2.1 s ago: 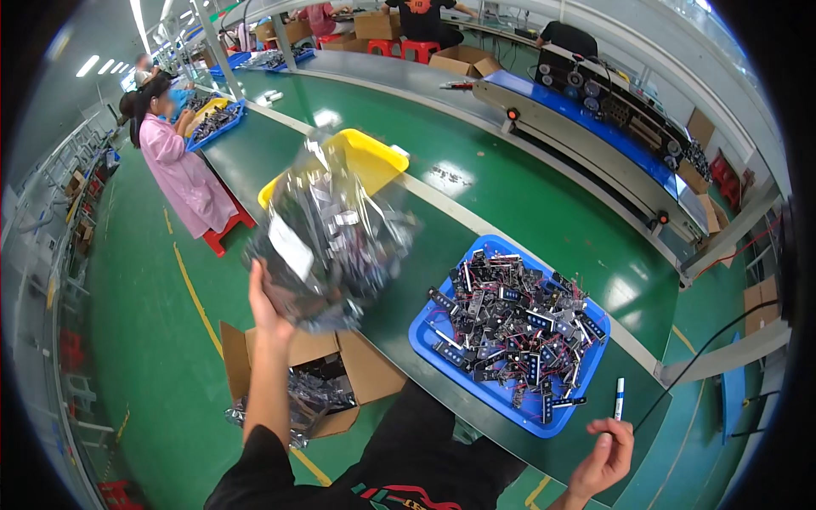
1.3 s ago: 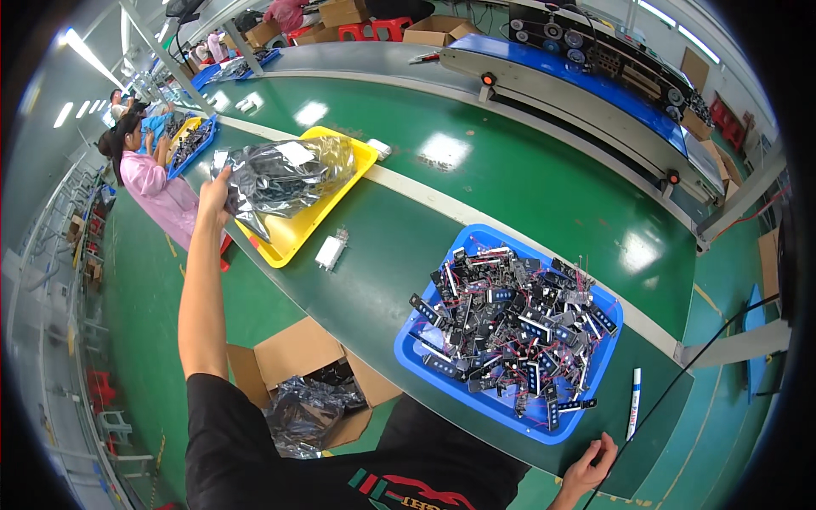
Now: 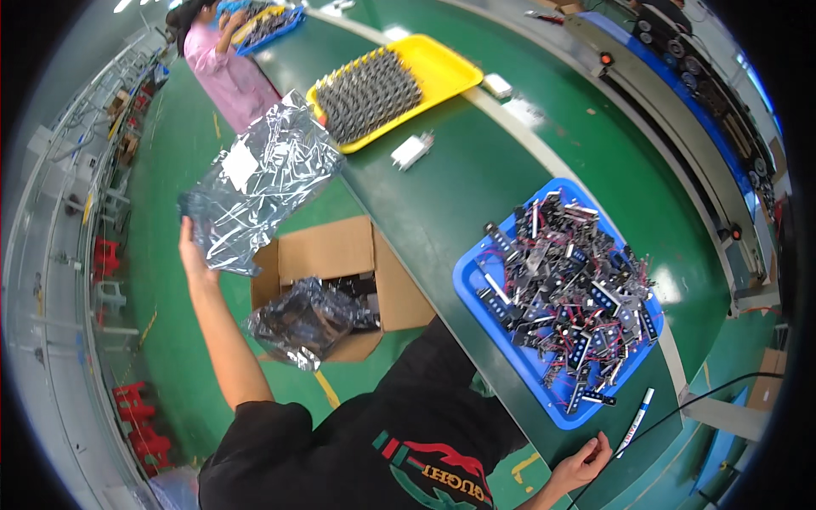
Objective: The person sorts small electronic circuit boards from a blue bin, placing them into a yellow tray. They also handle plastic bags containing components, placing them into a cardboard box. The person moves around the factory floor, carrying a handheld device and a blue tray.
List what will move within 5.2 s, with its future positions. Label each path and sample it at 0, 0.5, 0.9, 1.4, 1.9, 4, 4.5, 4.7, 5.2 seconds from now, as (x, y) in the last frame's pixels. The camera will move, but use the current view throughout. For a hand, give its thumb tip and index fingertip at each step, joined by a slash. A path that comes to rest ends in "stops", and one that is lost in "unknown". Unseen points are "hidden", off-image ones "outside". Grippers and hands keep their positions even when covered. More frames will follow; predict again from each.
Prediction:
silver anti-static plastic bag: (259, 182) (296, 248) (299, 307) (329, 307) stops
black circuit board panel with blue dots: hidden hidden hidden hidden (372, 81) (550, 245) (611, 422) (586, 401) (560, 365)
left hand: (189, 214)/(206, 204) (242, 265)/(226, 250) (255, 287)/(243, 266) (337, 169)/(321, 130) (354, 123)/(352, 88) (505, 269)/(505, 198) (570, 428)/(599, 364) (606, 385)/(620, 356) (589, 321)/(598, 307)
right hand: (596, 442)/(602, 435) (595, 442)/(601, 434) (594, 439)/(598, 436) (593, 437)/(598, 434) (592, 437)/(597, 434) (579, 448)/(595, 434) (664, 411)/(661, 407) (645, 375)/(640, 373) (608, 317)/(614, 309)

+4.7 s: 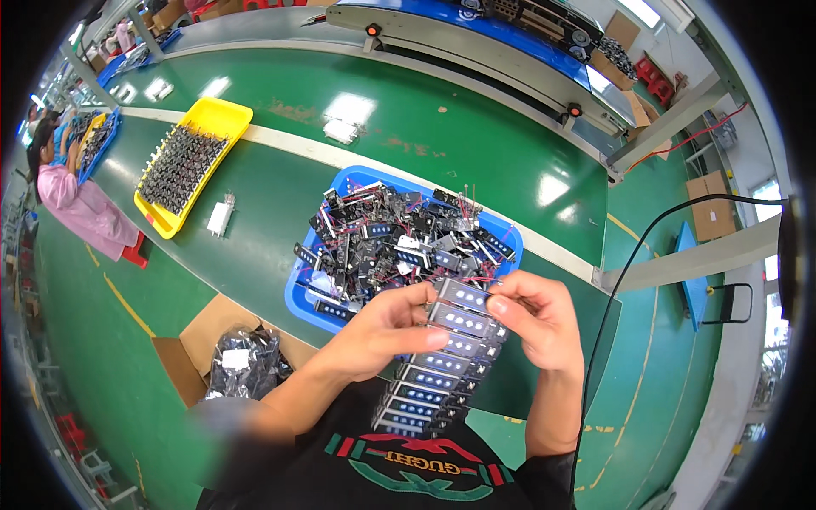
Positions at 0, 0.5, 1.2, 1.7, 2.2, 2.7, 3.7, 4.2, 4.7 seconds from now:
black circuit board panel with blue dots: (440, 357) (396, 338) (417, 337) (389, 330) (371, 367) (418, 353) (375, 333) (398, 337) (396, 345)
left hand: (446, 336)/(462, 298) (407, 284)/(414, 266) (429, 289)/(431, 284) (378, 281)/(378, 269) (379, 323)/(375, 305) (427, 334)/(431, 312) (388, 315)/(386, 279) (406, 328)/(398, 290) (404, 335)/(393, 298)
right hand: (493, 304)/(488, 304) (415, 274)/(421, 263) (453, 265)/(460, 258) (460, 246)/(463, 217) (428, 319)/(421, 285) (457, 303)/(453, 293) (451, 261)/(455, 249) (420, 319)/(422, 306) (407, 329)/(410, 305)

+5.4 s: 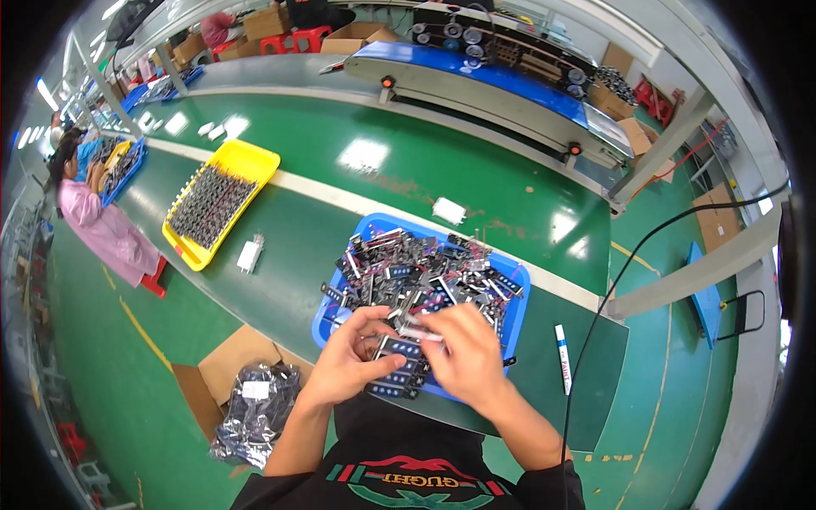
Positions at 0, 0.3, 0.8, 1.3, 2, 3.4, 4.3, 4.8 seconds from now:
black circuit board panel with blue dots: (399, 366) (352, 360) (367, 380) (419, 374) (416, 384) (377, 360) (331, 334) (357, 319)
left hand: (399, 362)/(395, 313) (348, 349)/(343, 319) (364, 389)/(356, 339) (418, 385)/(415, 342) (411, 396)/(412, 345) (372, 373)/(365, 332) (335, 333)/(323, 307) (364, 320)/(356, 307)
right hand: (426, 334)/(425, 318) (424, 277)/(423, 263) (412, 357)/(408, 333) (439, 376)/(443, 360) (427, 393)/(433, 380) (442, 383)/(434, 356) (444, 344)/(450, 333) (406, 357)/(401, 339)

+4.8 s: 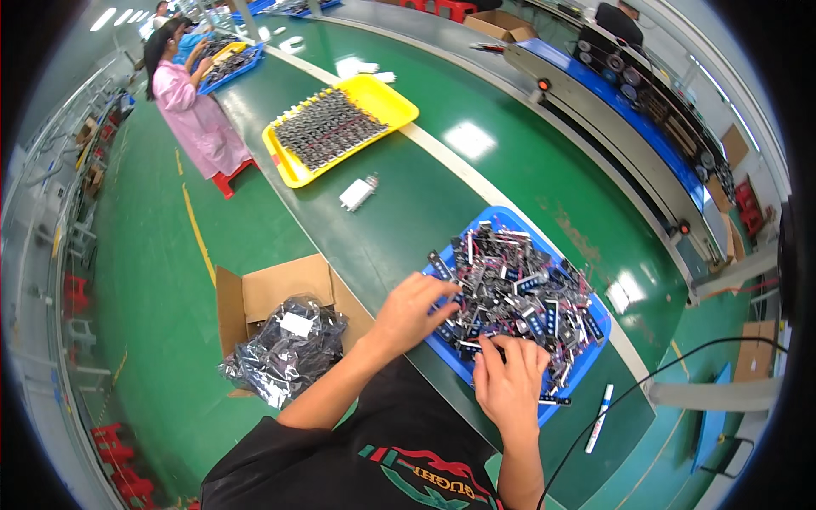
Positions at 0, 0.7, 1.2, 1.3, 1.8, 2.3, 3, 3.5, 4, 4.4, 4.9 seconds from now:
black circuit board panel with blue dots: hidden hidden (339, 116) (334, 116) (441, 261) (526, 384) (482, 410) (473, 410) (469, 418) (420, 429) (412, 424)
left hand: (455, 307)/(455, 292) (334, 163)/(325, 148) (319, 120)/(320, 119) (315, 114)/(318, 117) (387, 293)/(388, 264) (469, 385)/(481, 317) (483, 412)/(497, 377) (473, 413)/(490, 363) (464, 415)/(490, 359) (435, 410)/(450, 378) (406, 405)/(420, 380)
right hand: (482, 360)/(486, 341) (498, 400)/(501, 385) (523, 406)/(528, 395) (524, 406)/(529, 395) (534, 363)/(567, 338) (560, 368)/(550, 363) (505, 388)/(513, 377) (491, 399)/(507, 383) (505, 395)/(519, 381) (566, 368)/(574, 355) (576, 373)/(592, 363)

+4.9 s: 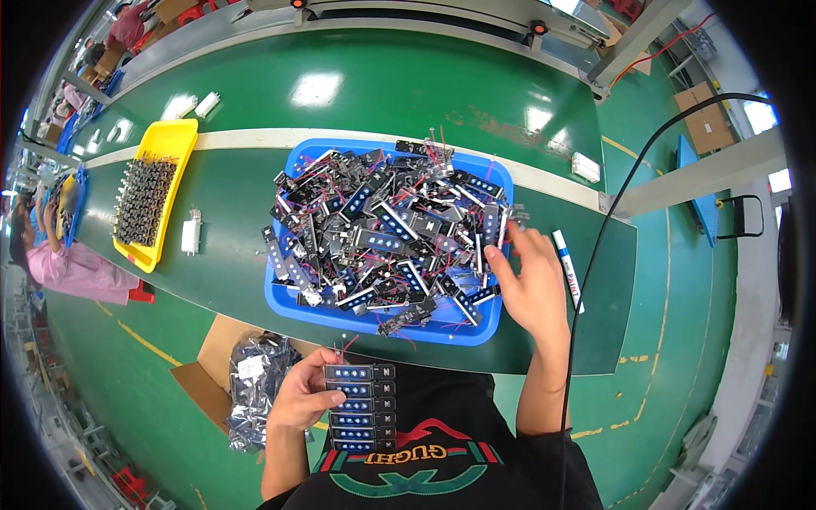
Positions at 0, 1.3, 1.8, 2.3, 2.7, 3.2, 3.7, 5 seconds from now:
black circuit board panel with blue dots: (361, 407) (385, 349) (380, 353) (378, 352) (380, 336) (378, 324) (369, 311) (299, 263)
left hand: (340, 393)/(339, 361) (386, 354)/(369, 289) (382, 360)/(373, 295) (379, 354)/(359, 276) (378, 354)/(365, 297) (378, 344)/(354, 294) (365, 325)/(339, 281) (327, 277)/(288, 231)
right hand: (497, 250)/(512, 225) (389, 328)/(392, 316) (392, 340)/(387, 321) (401, 341)/(386, 323) (394, 333)/(394, 311) (392, 333)/(396, 300) (393, 328)/(406, 303) (356, 285)/(345, 262)

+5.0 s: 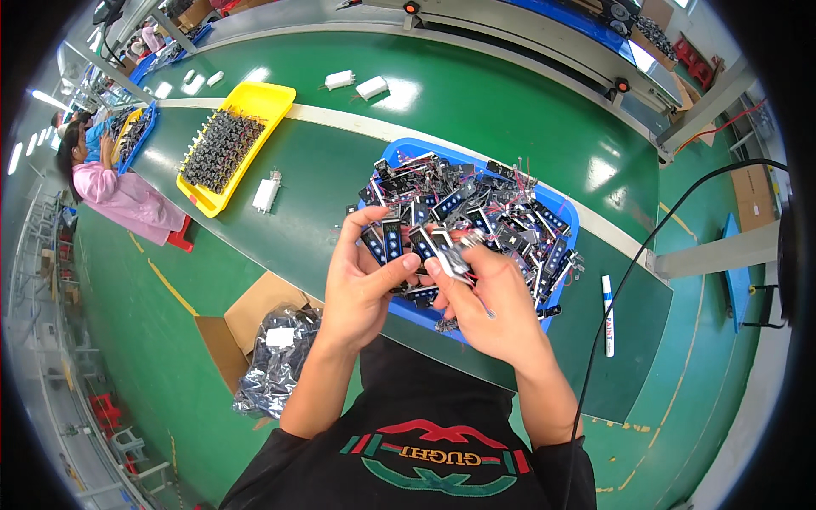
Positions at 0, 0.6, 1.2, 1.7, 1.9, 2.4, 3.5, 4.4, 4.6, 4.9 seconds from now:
small white rectangular component: (267, 194) (267, 194) (267, 194) (267, 194) (267, 194) (267, 194) (292, 178) stops
left hand: (414, 260)/(384, 212) (416, 246)/(417, 199) (449, 264)/(419, 205) (439, 281)/(409, 220) (436, 269)/(424, 225) (409, 284)/(400, 233) (296, 185)/(287, 164) (228, 173)/(215, 158) (232, 175)/(217, 154) (229, 172)/(223, 155)
right hand: (438, 275)/(430, 253) (505, 259)/(516, 202) (443, 315)/(477, 229) (452, 282)/(451, 243) (450, 287)/(460, 243) (488, 317)/(493, 289) (517, 332)/(516, 319) (529, 327)/(529, 314) stops

